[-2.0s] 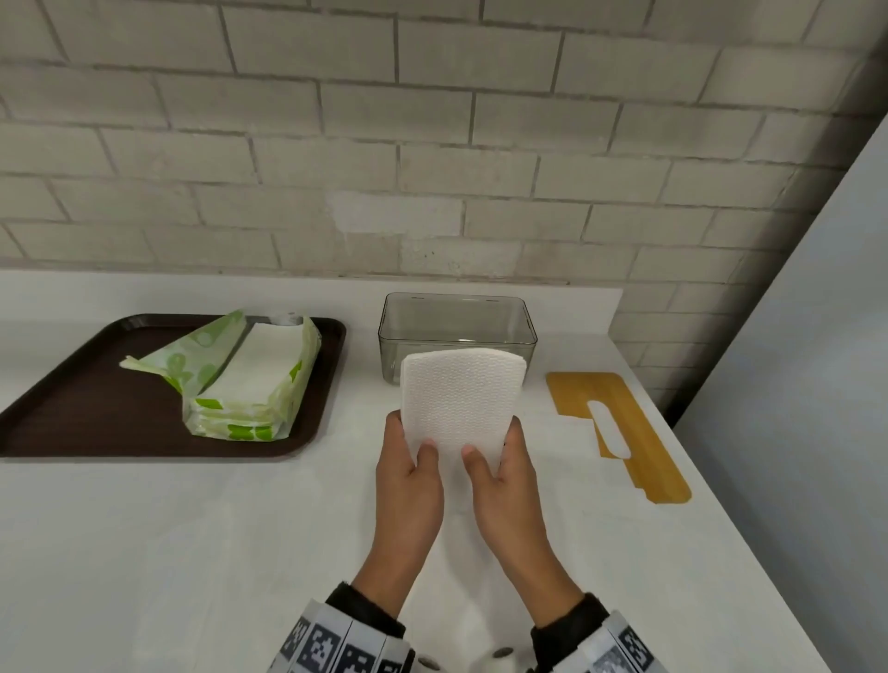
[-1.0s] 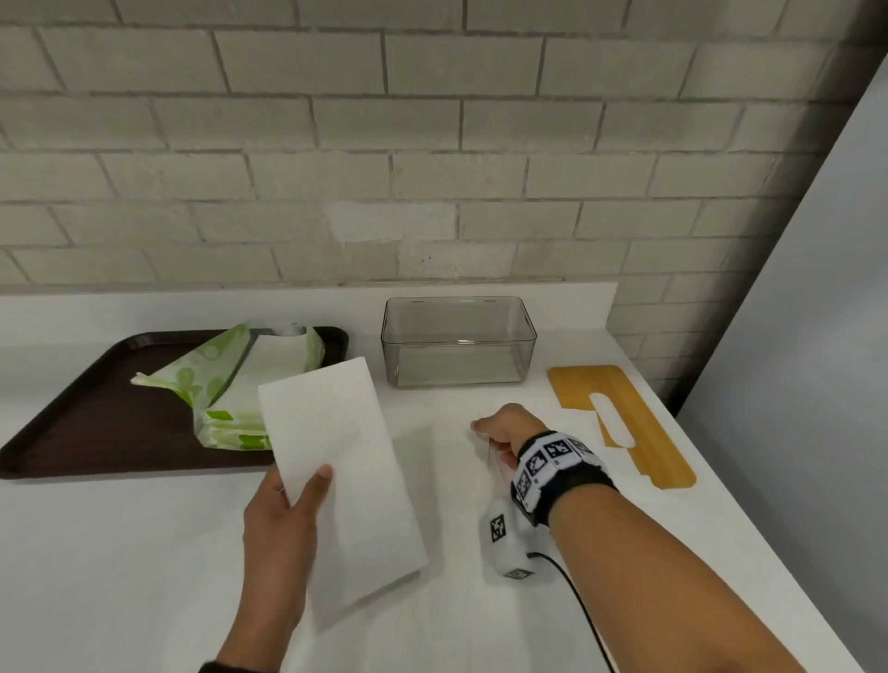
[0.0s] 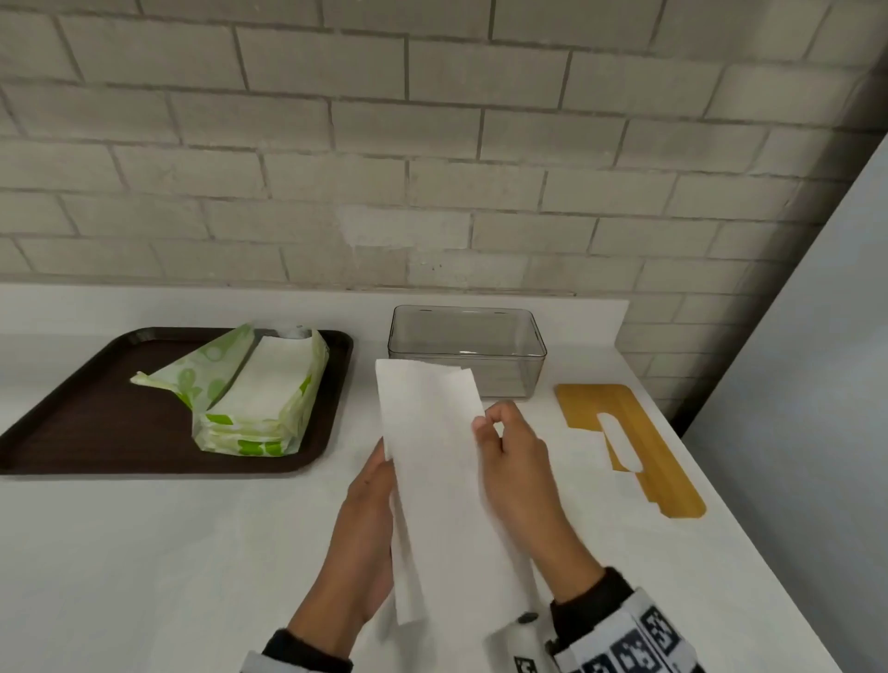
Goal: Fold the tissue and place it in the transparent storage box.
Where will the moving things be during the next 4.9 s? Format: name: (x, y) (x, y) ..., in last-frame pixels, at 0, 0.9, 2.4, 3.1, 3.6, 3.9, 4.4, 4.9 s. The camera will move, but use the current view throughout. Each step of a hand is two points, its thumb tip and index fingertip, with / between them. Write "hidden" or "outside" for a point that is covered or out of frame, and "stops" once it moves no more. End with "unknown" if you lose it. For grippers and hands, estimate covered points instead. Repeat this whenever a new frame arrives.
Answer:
stack of folded white tissues: (423, 500) (338, 526) (467, 511) (486, 519) (511, 530) (493, 465) (498, 450) (496, 451)
left hand: (412, 455)/(435, 435) (310, 482)/(321, 463) (399, 452)/(389, 435) (409, 511)/(418, 472) (487, 534)/(472, 523) (488, 451)/(490, 430) (474, 455)/(467, 428) (466, 477)/(459, 441)
right hand: (477, 412)/(477, 426) (465, 496)/(496, 493) (523, 550)/(515, 523) (556, 519)/(546, 476) (545, 453)/(544, 453) (510, 433)/(544, 382) (519, 448)/(522, 431) (502, 475)/(521, 438)

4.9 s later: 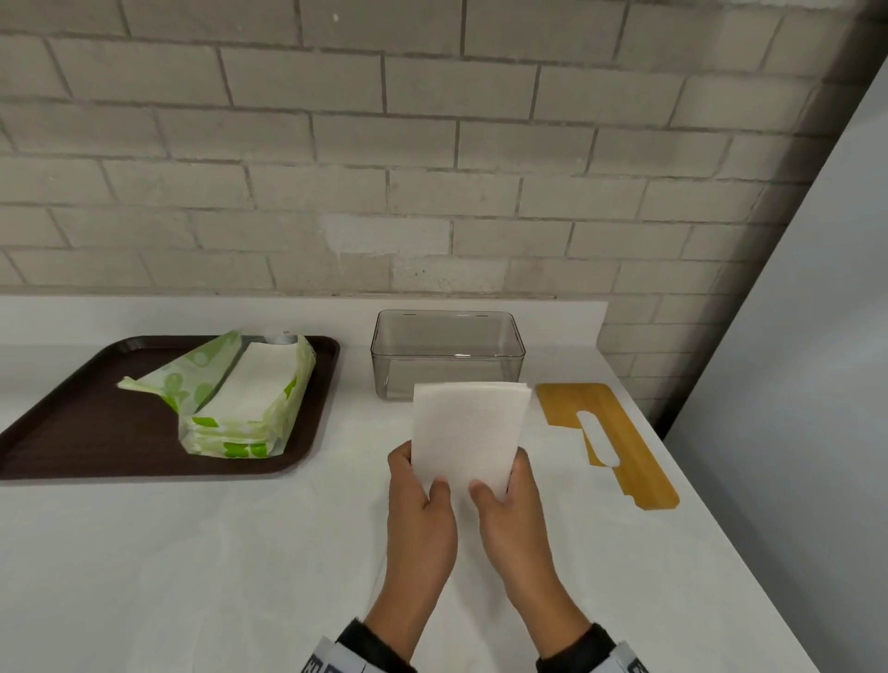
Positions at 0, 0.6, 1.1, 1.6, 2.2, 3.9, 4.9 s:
stack of folded white tissues: (468, 444) (428, 454) (465, 450) (467, 479) (477, 512) (515, 402) hidden
left hand: (439, 469)/(431, 435) (410, 441)/(399, 415) (386, 453)/(389, 436) (384, 474)/(398, 458) (443, 532)/(429, 501) (400, 534)/(356, 485) unknown
right hand: (474, 468)/(491, 431) (469, 522)/(462, 488) (539, 447)/(533, 433) (535, 486)/(529, 463) (526, 445)/(515, 444) (530, 404)/(533, 380) unknown

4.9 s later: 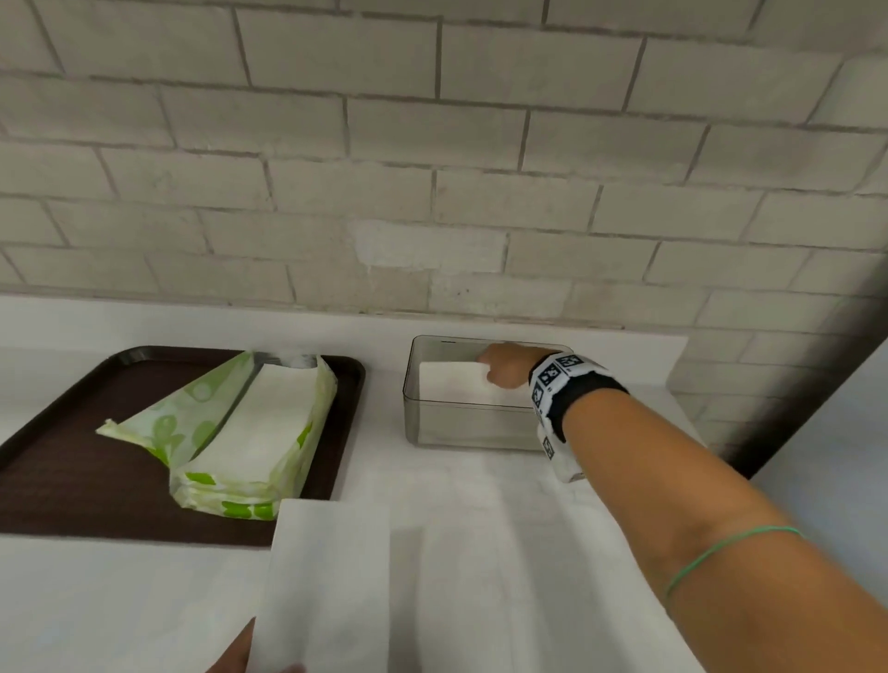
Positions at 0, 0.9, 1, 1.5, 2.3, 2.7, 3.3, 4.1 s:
stack of folded white tissues: hidden (352, 662) (352, 659) (379, 612) outside outside outside outside
folded white tissue: hidden (484, 613) (484, 613) (571, 554) hidden hidden hidden hidden
folded white tissue: hidden hidden hidden hidden hidden (626, 586) (628, 503) hidden

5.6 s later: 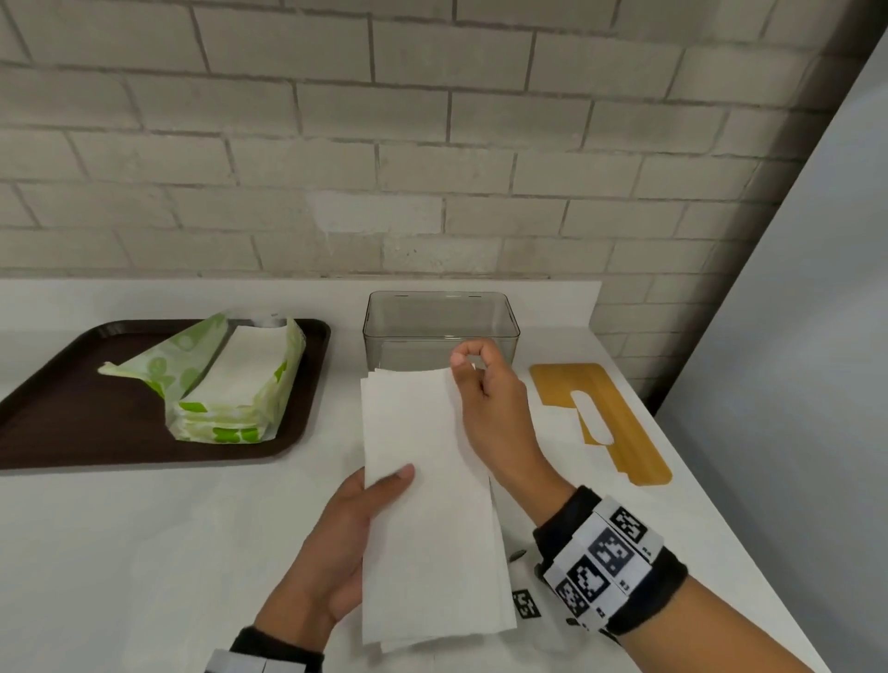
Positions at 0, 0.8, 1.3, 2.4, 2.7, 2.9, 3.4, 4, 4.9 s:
stack of folded white tissues: (431, 506) (453, 441) (417, 445) (447, 472) (459, 431) (453, 418) (445, 420) (442, 439) (343, 486)
left hand: (408, 463)/(431, 454) (434, 434)/(410, 391) (353, 407)/(340, 390) (382, 491)/(380, 484) (434, 423)/(434, 409) (427, 404)/(428, 390) (414, 440)/(423, 405) (426, 432)/(417, 408) (324, 454)/(330, 444)
right hand: (453, 353)/(450, 357) (476, 417)/(481, 391) (482, 491)/(480, 477) (524, 429)/(518, 419) (477, 364)/(480, 331) (458, 401)/(485, 365) (456, 430)/(471, 400) (452, 442)/(455, 415) (485, 490)/(507, 486)

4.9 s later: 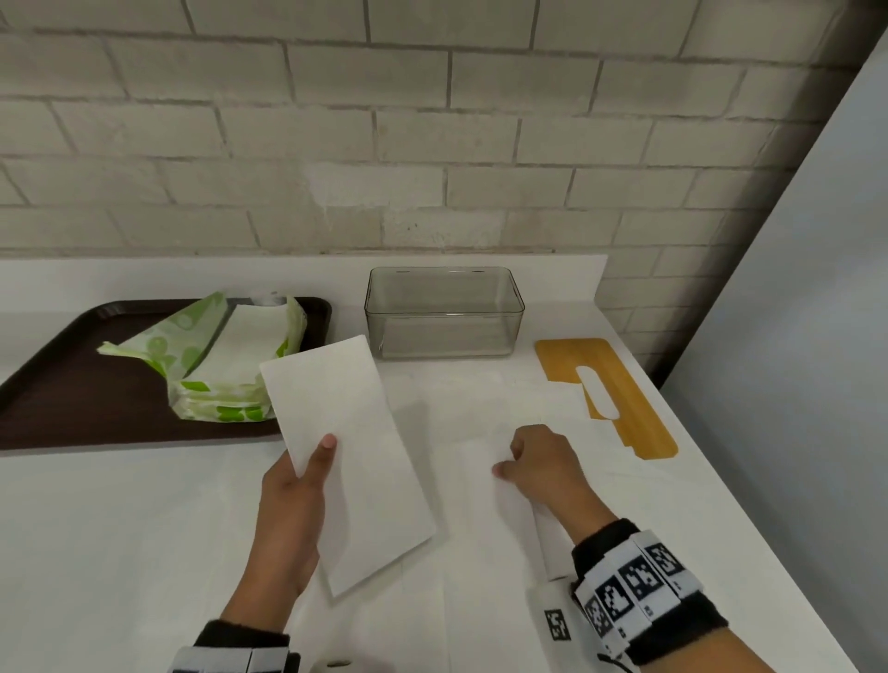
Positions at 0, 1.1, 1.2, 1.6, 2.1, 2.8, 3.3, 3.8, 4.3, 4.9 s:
stack of folded white tissues: (348, 462) (343, 508) (321, 518) (315, 530) (310, 524) (403, 474) (428, 397) (407, 429) (442, 419) (435, 435)
folded white tissue: hidden hidden hidden (401, 459) (386, 399) hidden hidden hidden hidden hidden
left hand: (329, 431)/(335, 421) (314, 475)/(329, 464) (293, 484)/(310, 472) (282, 500)/(297, 484) (280, 500)/(294, 482) (394, 436)/(404, 417) (404, 403)/(392, 367) (381, 395)/(360, 363) (348, 434)/(356, 423) (367, 444)/(363, 419)
right hand: (491, 464)/(513, 461) (468, 390)/(459, 381) (460, 417)/(453, 416) (391, 414)/(425, 399) (398, 367)/(401, 367) (424, 391)/(436, 397) (450, 385)/(453, 359) (427, 482)/(426, 437) (515, 410)/(515, 406) (500, 447)/(494, 414)

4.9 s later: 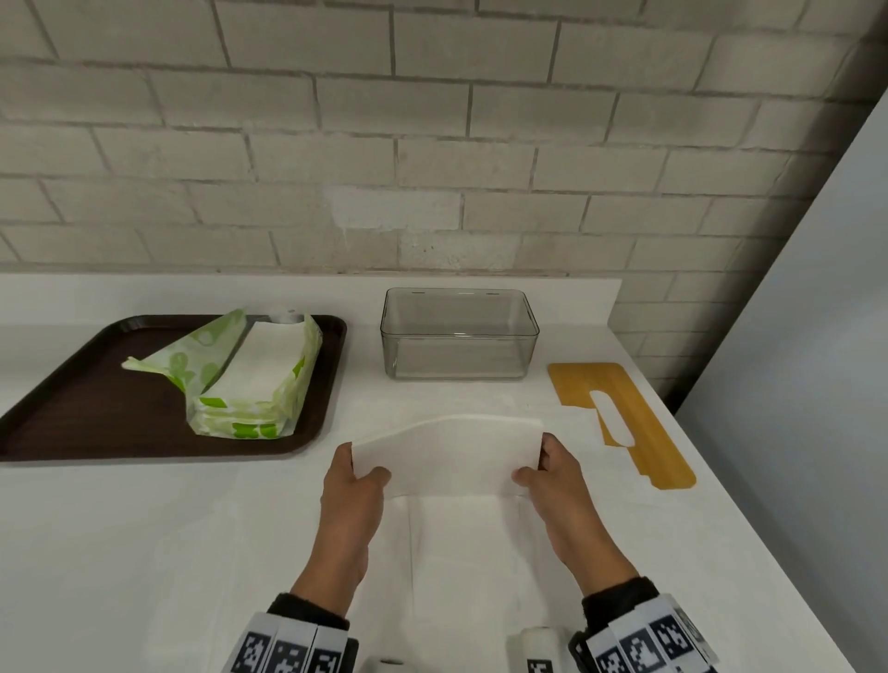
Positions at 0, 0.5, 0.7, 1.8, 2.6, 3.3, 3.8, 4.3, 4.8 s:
stack of folded white tissues: (448, 458) (487, 468) (469, 440) (571, 383) (541, 266) (438, 338) (454, 337) stops
folded white tissue: hidden hidden hidden (426, 515) (441, 481) (377, 510) (386, 526) (360, 523) (357, 504)
folded white tissue: hidden hidden hidden hidden hidden hidden (483, 476) (452, 423) (481, 397)
left hand: (381, 466)/(377, 440) (458, 447)/(454, 424) (443, 419)/(442, 404) (421, 447)/(416, 430) (403, 430)/(397, 416) (406, 581)/(404, 564) (359, 512)/(367, 491) (330, 500)/(348, 492) (328, 469)/(352, 462)
right hand: (514, 472)/(508, 439) (508, 389)/(510, 382) (482, 405)/(504, 355) (565, 395)/(576, 367) (568, 278)/(559, 253) (467, 333)/(461, 324) (461, 462)/(459, 431) (466, 370)/(471, 358) (491, 330)/(495, 369)

